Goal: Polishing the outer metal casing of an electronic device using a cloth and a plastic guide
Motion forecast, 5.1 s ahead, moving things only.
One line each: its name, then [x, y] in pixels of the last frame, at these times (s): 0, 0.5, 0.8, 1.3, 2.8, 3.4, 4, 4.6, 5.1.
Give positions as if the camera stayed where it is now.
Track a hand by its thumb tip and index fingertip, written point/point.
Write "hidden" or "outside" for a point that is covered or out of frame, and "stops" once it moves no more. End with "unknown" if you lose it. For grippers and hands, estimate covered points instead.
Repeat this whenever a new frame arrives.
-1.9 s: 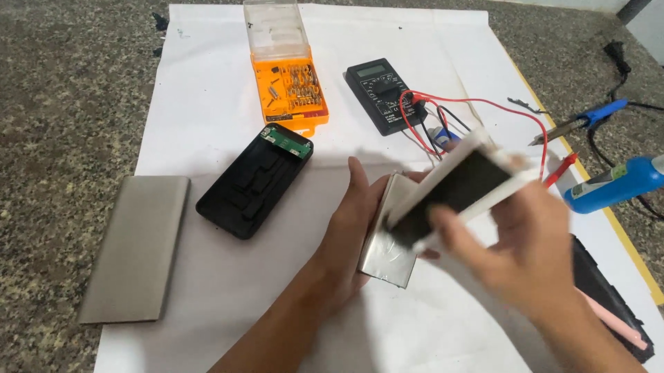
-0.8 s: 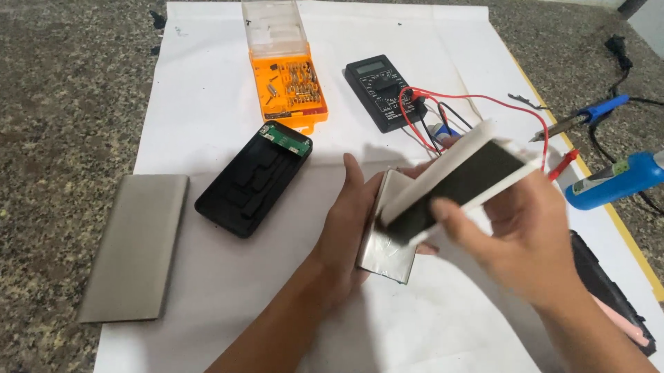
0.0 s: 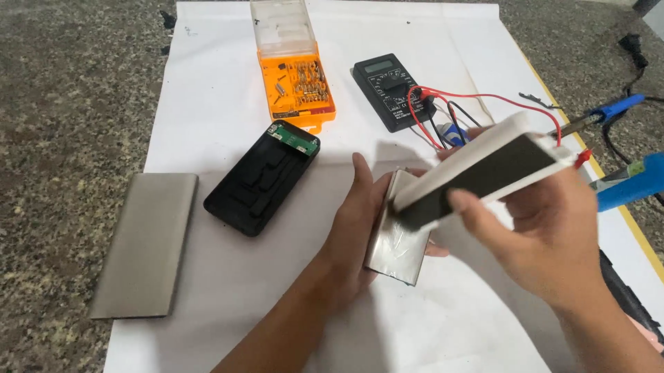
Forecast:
white cleaning brush with dark bristles: [477, 174] [474, 170] [474, 166] [459, 180] [452, 195] [484, 154] [451, 200] [476, 160] [469, 174]
left hand: [360, 153]/[437, 181] [358, 154]/[435, 178] [357, 151]/[436, 176] [355, 150]/[433, 173] [351, 151]/[419, 174] [358, 151]/[431, 172] [354, 153]/[423, 176] stops
right hand: [455, 204]/[471, 153] [453, 195]/[467, 151] [454, 188]/[471, 146] [442, 206]/[450, 175] [438, 229]/[434, 177] [477, 174]/[483, 131] [450, 222]/[441, 204] [469, 179]/[481, 158] [459, 198]/[454, 170]

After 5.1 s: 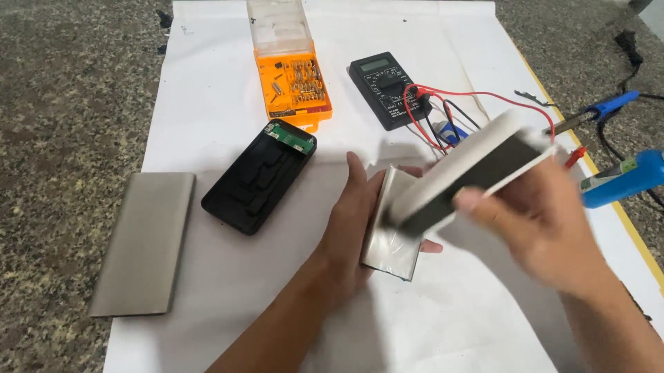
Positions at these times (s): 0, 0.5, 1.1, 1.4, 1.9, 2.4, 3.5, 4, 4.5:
white cleaning brush with dark bristles: [469, 174] [430, 225] [478, 161] [445, 208] [490, 144] [478, 181] [439, 255] [476, 203] [480, 169]
left hand: [353, 153]/[426, 179] [352, 150]/[428, 176] [356, 151]/[429, 174] [348, 154]/[418, 174] [356, 150]/[432, 166] [351, 152]/[430, 165] [332, 153]/[421, 168] [331, 151]/[415, 166] [329, 151]/[415, 164]
right hand: [458, 199]/[454, 171] [433, 245]/[416, 189] [467, 182]/[475, 154] [446, 233]/[438, 199] [476, 161]/[500, 143] [449, 205]/[465, 154] [423, 284]/[410, 234] [448, 227]/[455, 178] [435, 198]/[419, 188]

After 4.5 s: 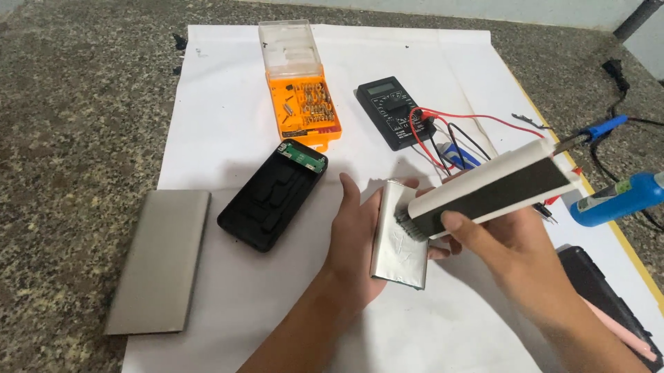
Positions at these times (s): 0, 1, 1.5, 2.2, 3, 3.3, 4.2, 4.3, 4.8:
white cleaning brush with dark bristles: [488, 190] [506, 163] [515, 124] [428, 154] [421, 162] [429, 158] [432, 155] [443, 148] [430, 165]
shiny silver battery cell: [403, 235] [403, 235] [399, 229] [387, 224] stops
left hand: [343, 170]/[424, 184] [348, 171]/[422, 180] [343, 169]/[416, 180] [331, 156]/[409, 173] [332, 167]/[406, 173] [331, 169]/[409, 175] [333, 171]/[410, 175] [332, 169]/[412, 174] [330, 170]/[407, 176]
right hand: [445, 216]/[429, 206] [502, 185]/[503, 159] [507, 122]/[491, 120] [410, 183]/[416, 156] [408, 195]/[408, 160] [409, 185]/[419, 153] [415, 179]/[420, 132] [418, 164]/[431, 154] [413, 191]/[414, 152]

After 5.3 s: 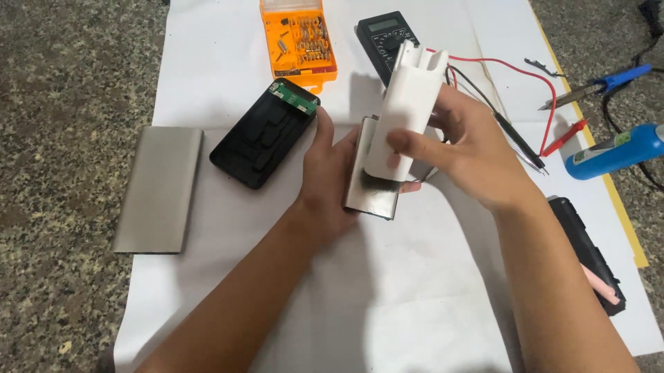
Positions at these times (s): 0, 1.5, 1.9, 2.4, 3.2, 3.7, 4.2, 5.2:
white cleaning brush with dark bristles: [408, 114] [408, 108] [392, 131] [384, 138] [387, 135] [394, 119] [391, 122] [379, 136]
left hand: [320, 106]/[400, 115] [315, 108]/[393, 112] [317, 109]/[390, 117] [317, 107]/[394, 115] [316, 106]/[390, 112] [312, 107]/[376, 105] [316, 109]/[379, 107] [322, 108]/[395, 114]
right hand: [392, 136]/[396, 126] [395, 130]/[395, 100] [389, 152]/[378, 122] [376, 159]/[367, 128] [378, 158]/[373, 123] [381, 140]/[375, 104] [379, 140]/[373, 109] [371, 157]/[368, 120]

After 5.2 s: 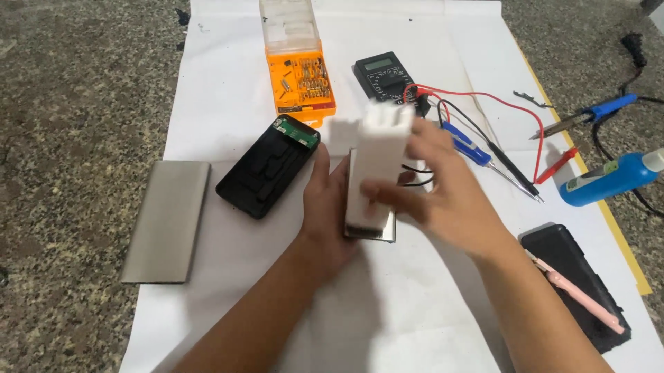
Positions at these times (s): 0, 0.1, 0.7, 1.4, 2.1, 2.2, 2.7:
white cleaning brush with dark bristles: [377, 168] [399, 142] [384, 169] [414, 131] [411, 134] [431, 120] [404, 136]
left hand: [324, 142]/[392, 146] [325, 144]/[382, 145] [330, 143]/[390, 153] [336, 141]/[400, 147] [337, 142]/[405, 150] [336, 141]/[403, 151] [335, 141]/[398, 155]
right hand: [370, 188]/[366, 153] [381, 161]/[387, 135] [375, 188]/[369, 166] [396, 148]/[405, 102] [398, 152]/[406, 113] [407, 137]/[425, 108] [393, 160]/[395, 128]

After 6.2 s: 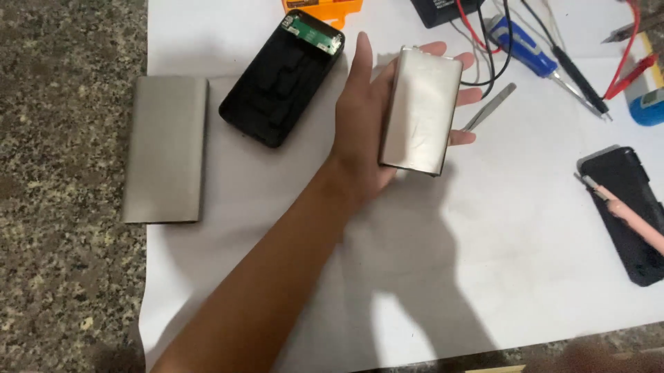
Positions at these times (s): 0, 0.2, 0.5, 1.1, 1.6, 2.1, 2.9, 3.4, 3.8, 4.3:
white cleaning brush with dark bristles: hidden [631, 159] [597, 20] [565, 27] [544, 31] [516, 51] [535, 39] [490, 75] [484, 83] [517, 50]
shiny silver battery cell: [421, 111] [421, 109] [430, 114] [436, 123] [434, 122] [431, 126] stops
left hand: [363, 36]/[447, 47] [365, 32]/[453, 42] [383, 33]/[466, 49] [398, 35]/[478, 55] [396, 37]/[476, 54] [391, 36]/[468, 61] [384, 38]/[459, 61] stops

